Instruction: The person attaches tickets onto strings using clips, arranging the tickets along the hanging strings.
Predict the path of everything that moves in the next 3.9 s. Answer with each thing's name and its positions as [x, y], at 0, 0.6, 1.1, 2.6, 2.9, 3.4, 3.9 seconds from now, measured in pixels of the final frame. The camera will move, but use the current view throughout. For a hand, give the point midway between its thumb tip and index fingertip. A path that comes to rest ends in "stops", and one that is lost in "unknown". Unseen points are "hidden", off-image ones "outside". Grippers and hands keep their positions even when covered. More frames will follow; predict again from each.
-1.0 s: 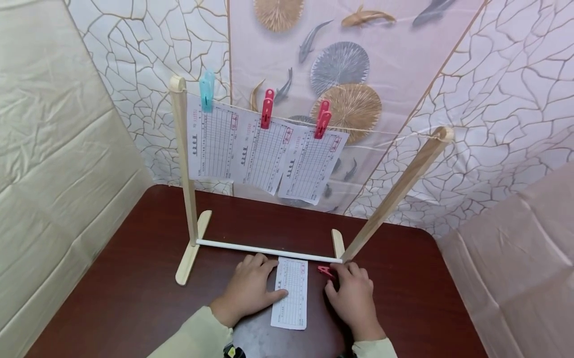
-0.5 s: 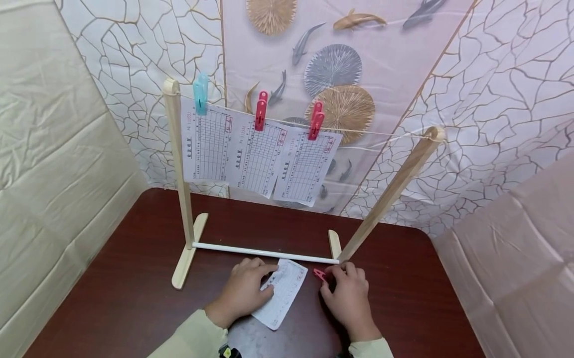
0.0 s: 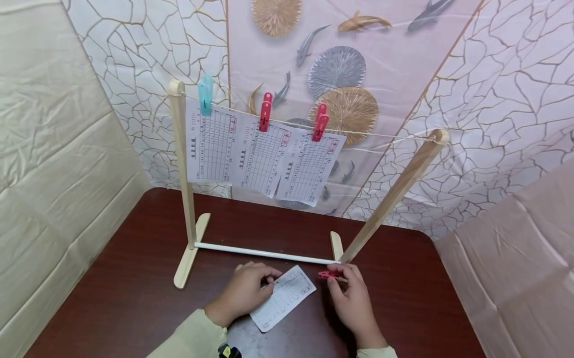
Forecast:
white printed paper ticket: [283, 297] [285, 290] [303, 245] [361, 181] stops
red plastic clip: [329, 274] [332, 274] [355, 252] [379, 119] [374, 124] [372, 129] [373, 129]
left hand: [283, 278] [284, 273] [295, 239] [348, 173] stops
right hand: [334, 271] [338, 267] [363, 251] [389, 107] [385, 111] [380, 117] [378, 122]

